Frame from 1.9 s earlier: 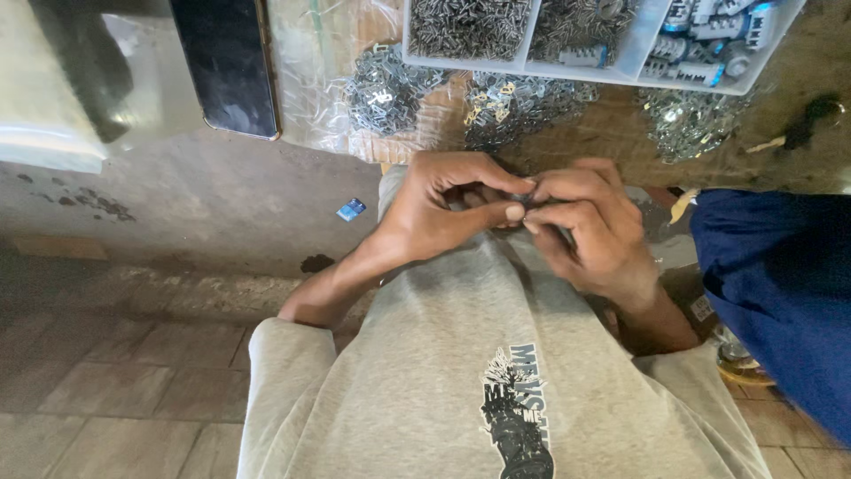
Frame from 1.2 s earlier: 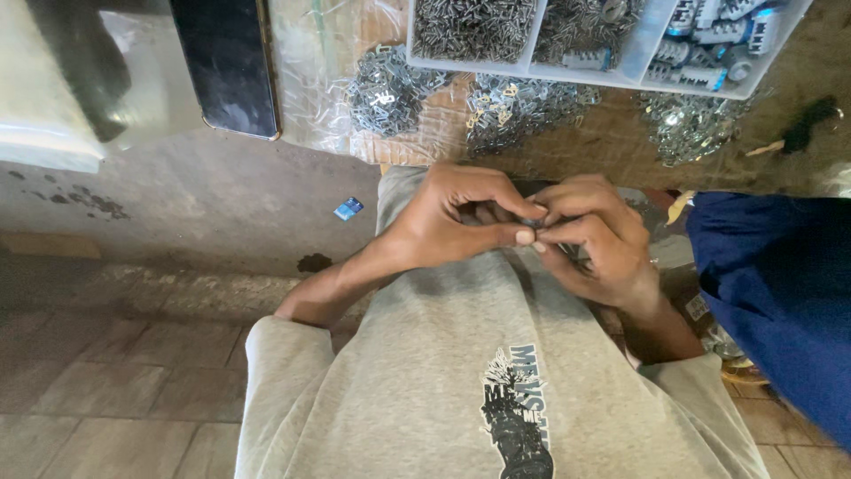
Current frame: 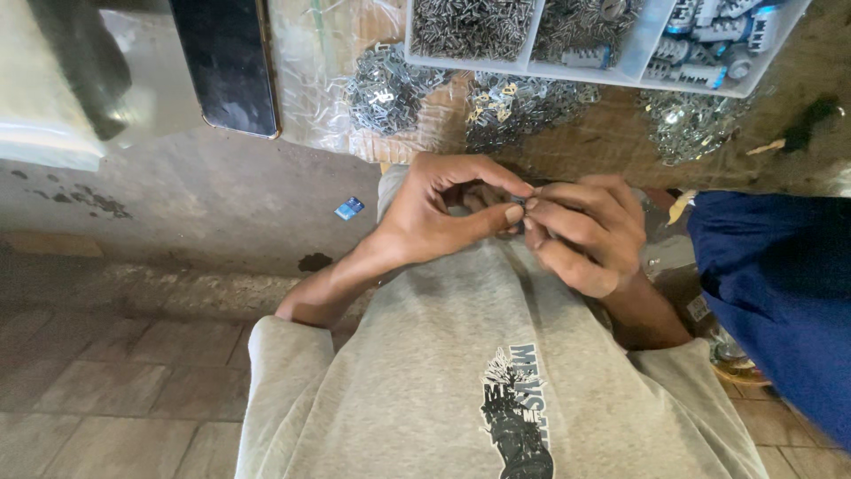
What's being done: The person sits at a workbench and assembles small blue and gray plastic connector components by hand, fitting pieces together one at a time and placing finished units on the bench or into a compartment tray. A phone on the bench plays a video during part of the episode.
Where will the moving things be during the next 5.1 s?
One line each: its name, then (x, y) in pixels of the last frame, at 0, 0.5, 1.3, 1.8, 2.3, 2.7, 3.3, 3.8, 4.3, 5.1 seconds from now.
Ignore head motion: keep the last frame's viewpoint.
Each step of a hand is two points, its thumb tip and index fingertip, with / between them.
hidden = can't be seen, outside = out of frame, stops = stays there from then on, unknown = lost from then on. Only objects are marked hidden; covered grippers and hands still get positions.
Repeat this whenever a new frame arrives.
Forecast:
gray lock cylinder with blue cap: (519, 205) (464, 177) (392, 137) (458, 167) (482, 176) (470, 203) (427, 180) (488, 194) (539, 203) hidden
black-headed key with ring: (796, 137) (796, 137) (796, 137) (796, 137) (796, 137) (796, 137) (796, 137) (707, 166) (558, 197) (766, 139)
left hand: (514, 212)/(524, 191) (458, 175)/(463, 152) (388, 139)/(377, 114) (445, 169)/(452, 137) (474, 179)/(482, 146) (463, 209)/(467, 187) (436, 192)/(411, 177) (492, 217)/(487, 178) (530, 217)/(532, 193) (514, 145)/(500, 116)
right hand: (519, 209)/(540, 230) (525, 201)/(545, 157) (469, 166)/(477, 135) (494, 169)/(506, 163) (481, 172)/(500, 186) (477, 207)/(501, 145) (833, 166)/(837, 120) (794, 173)/(777, 146) (548, 215)/(552, 151) outside

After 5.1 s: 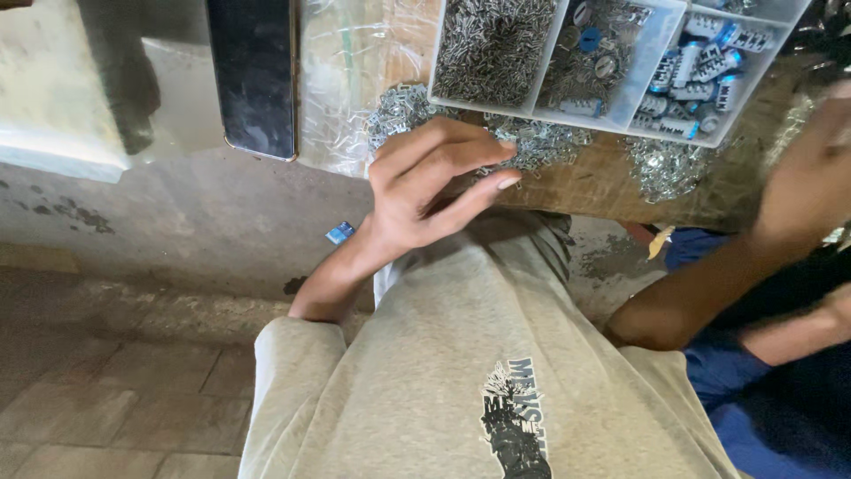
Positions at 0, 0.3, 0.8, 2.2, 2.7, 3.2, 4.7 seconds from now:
gray lock cylinder with blue cap: hidden hidden hidden (443, 48) (486, 61) (495, 60) (519, 74)
black-headed key with ring: (736, 184) (785, 172) hidden (762, 183) stops
left hand: (515, 179)/(504, 152) (614, 151)/(624, 117) (686, 77)/(686, 59) (431, 63)/(423, 19) (475, 72)/(467, 34) (485, 72)/(478, 38) (515, 92)/(515, 56)
right hand: (808, 135)/(830, 120) (767, 189)/(785, 166) (821, 127)/(815, 111) (549, 49)/(550, 7) (530, 40)/(559, 33) (525, 38)/(537, 40) (530, 64)/(549, 66)

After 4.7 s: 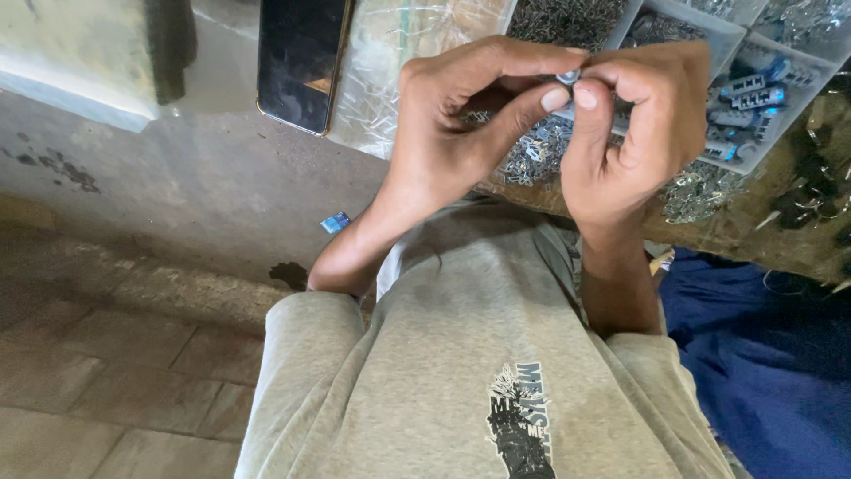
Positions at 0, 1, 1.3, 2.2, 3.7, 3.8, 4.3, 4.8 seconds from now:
gray lock cylinder with blue cap: (568, 79) (569, 98) (567, 96) (554, 91) (527, 89) (518, 84) (517, 90) (548, 104)
left hand: (560, 95)/(568, 60) (555, 108)/(558, 71) (552, 108)/(557, 69) (546, 108)/(550, 85) (516, 98)/(514, 68) (517, 106)/(511, 70) (521, 108)/(516, 81) (535, 112)/(542, 77)
right hand: (581, 69)/(597, 75) (616, 67)/(607, 87) (613, 63)/(604, 84) (568, 87)/(586, 91) (579, 80)/(593, 59) (585, 72)/(598, 52) (596, 65)/(608, 63) (558, 104)/(576, 96)

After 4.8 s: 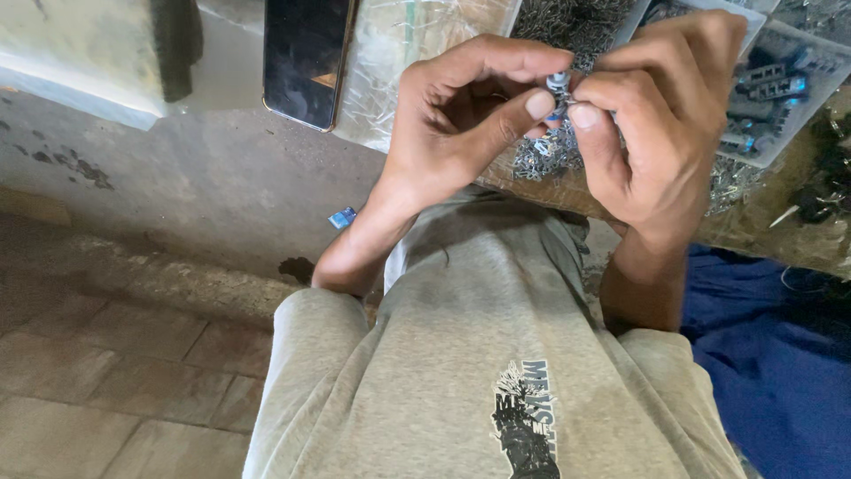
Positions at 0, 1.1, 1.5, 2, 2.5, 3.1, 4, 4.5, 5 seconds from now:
left hand: (545, 105)/(551, 69) (552, 92)/(557, 55) (551, 100)/(555, 67) (554, 108)/(558, 76) (549, 104)/(550, 73) (548, 102)/(547, 68) (546, 96)/(552, 66) (551, 100)/(553, 71) (553, 110)/(560, 86)
right hand: (568, 98)/(587, 89) (591, 95)/(598, 82) (572, 96)/(597, 86) (578, 99)/(601, 90) (567, 101)/(594, 88) (571, 82)/(595, 85) (613, 81)/(614, 105) (576, 81)/(602, 83) (578, 102)/(618, 94)

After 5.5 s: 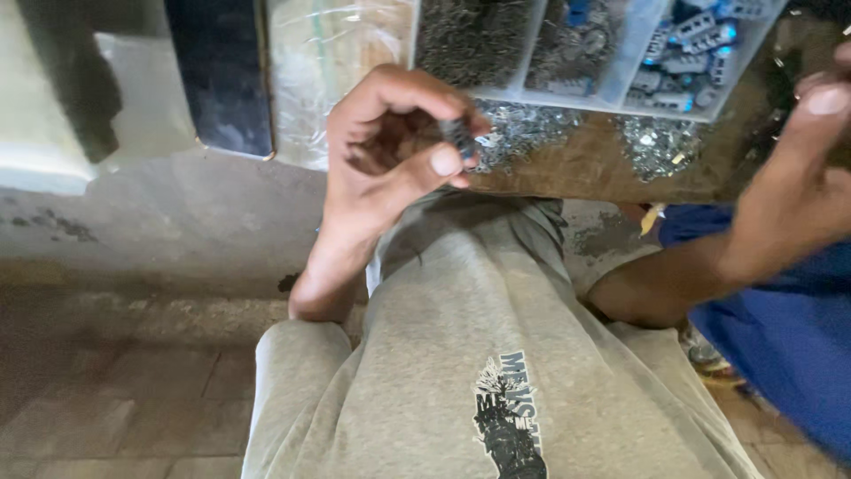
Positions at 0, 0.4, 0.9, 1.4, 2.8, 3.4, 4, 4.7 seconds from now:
gray lock cylinder with blue cap: (457, 138) (448, 171) (487, 195) (494, 199) (529, 210) (476, 210) (494, 212) (489, 205)
left hand: (454, 144)/(448, 116) (456, 185)/(449, 157) (491, 212)/(492, 182) (501, 215)/(500, 188) (523, 215)/(539, 189) (474, 212)/(482, 188) (483, 209)/(501, 188) (479, 203)/(493, 181)
right hand: (804, 103)/(805, 89) (761, 173)/(767, 153) (632, 197)/(644, 180) (564, 201)/(580, 186) (536, 202)/(568, 236) (508, 203)/(528, 165) (533, 210)/(547, 215) (530, 200)/(540, 188)

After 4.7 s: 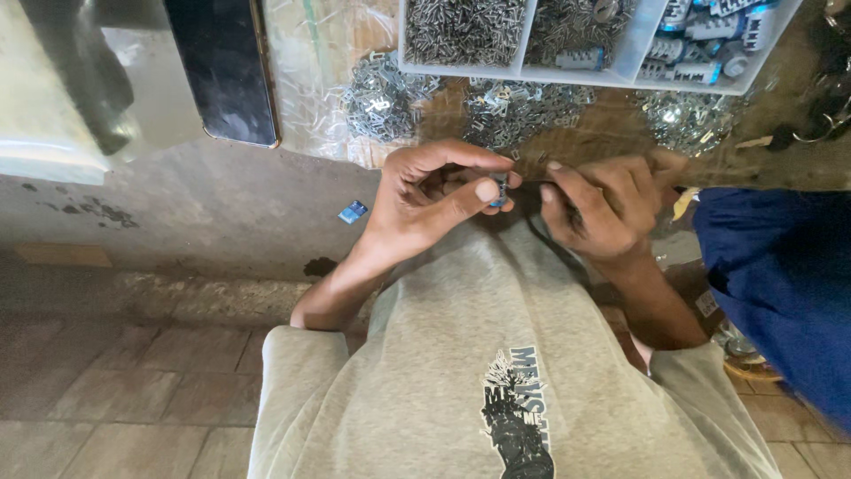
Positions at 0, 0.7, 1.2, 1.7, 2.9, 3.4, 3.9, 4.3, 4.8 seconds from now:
gray lock cylinder with blue cap: (499, 190) (503, 189) (500, 186) (513, 188) (478, 197) (494, 194) (503, 193) (511, 220) (488, 186)
left hand: (488, 188)/(503, 165) (496, 193)/(507, 168) (495, 195)/(505, 168) (502, 190)/(517, 162) (479, 201)/(486, 179) (486, 201)/(497, 173) (498, 195)/(511, 167) (506, 231)/(513, 209) (483, 201)/(494, 168)
right hand: (546, 183)/(556, 171) (554, 177)/(556, 177) (545, 184)/(547, 178) (537, 179)/(551, 180) (515, 192)/(526, 160) (524, 200)/(530, 203) (506, 190)/(535, 205) (523, 224)/(547, 181) (524, 190)/(531, 193)

